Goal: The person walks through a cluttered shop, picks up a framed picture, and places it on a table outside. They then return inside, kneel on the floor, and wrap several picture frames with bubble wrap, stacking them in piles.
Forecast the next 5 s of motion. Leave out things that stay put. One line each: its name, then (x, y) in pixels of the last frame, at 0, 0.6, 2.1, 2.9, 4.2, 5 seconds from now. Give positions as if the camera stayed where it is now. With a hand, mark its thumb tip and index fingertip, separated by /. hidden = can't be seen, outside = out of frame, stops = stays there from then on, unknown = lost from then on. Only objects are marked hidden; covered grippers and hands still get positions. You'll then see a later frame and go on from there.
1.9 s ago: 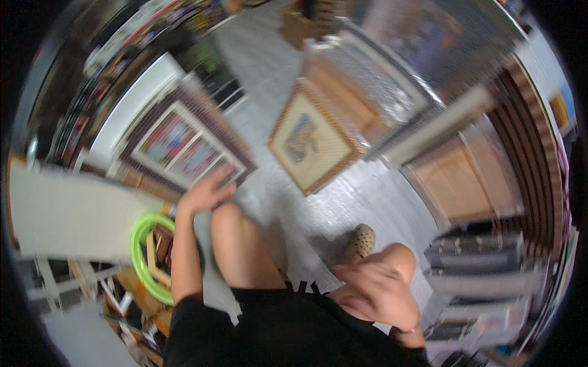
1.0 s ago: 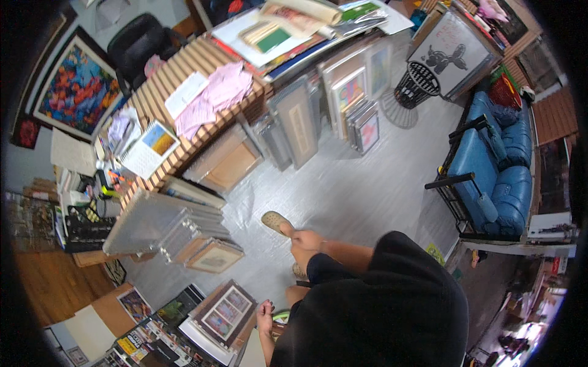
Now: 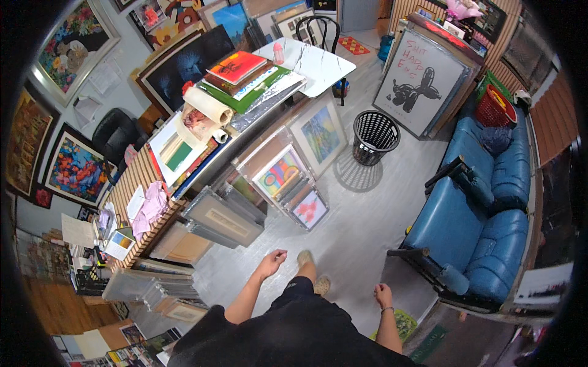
bunch of wrapped pictures with a colorful abstract front: (276, 172) (276, 172) (289, 186) (293, 191) (305, 202) (305, 201)
left hand: (283, 256)/(284, 254) (301, 244)/(300, 248) (288, 164)/(285, 178) (297, 168)/(296, 182) (321, 190)/(321, 198) (319, 190)/(324, 195)
right hand: (374, 286)/(375, 287) (375, 208)/(376, 204) (309, 132)/(305, 129) (333, 141)/(325, 140) (285, 138)/(276, 126) (294, 142)/(286, 133)

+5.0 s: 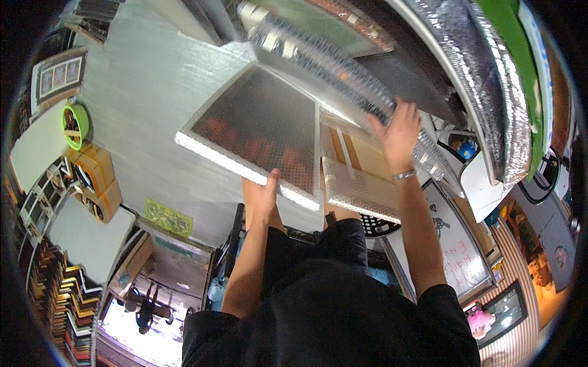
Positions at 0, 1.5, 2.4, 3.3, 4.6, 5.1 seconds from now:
bunch of wrapped pictures with a colorful abstract front: (257, 134) (304, 54) (307, 60) stops
wrapped blue painting with a cream border: (358, 172) (399, 158) (390, 132) (390, 132) (390, 132) hidden
large bubble-wrapped frame: (340, 83) (377, 84) (377, 84) hidden hidden hidden
left hand: (270, 172)/(266, 175) (370, 51)/(326, 52) (247, 225)/(251, 225) (188, 217)/(195, 214) (89, 184)/(94, 184) (64, 104)/(67, 107)
right hand: (373, 117)/(398, 99) (402, 168)/(406, 158) (330, 195)/(333, 186) (298, 184)/(303, 172) (87, 103)/(95, 90) unknown

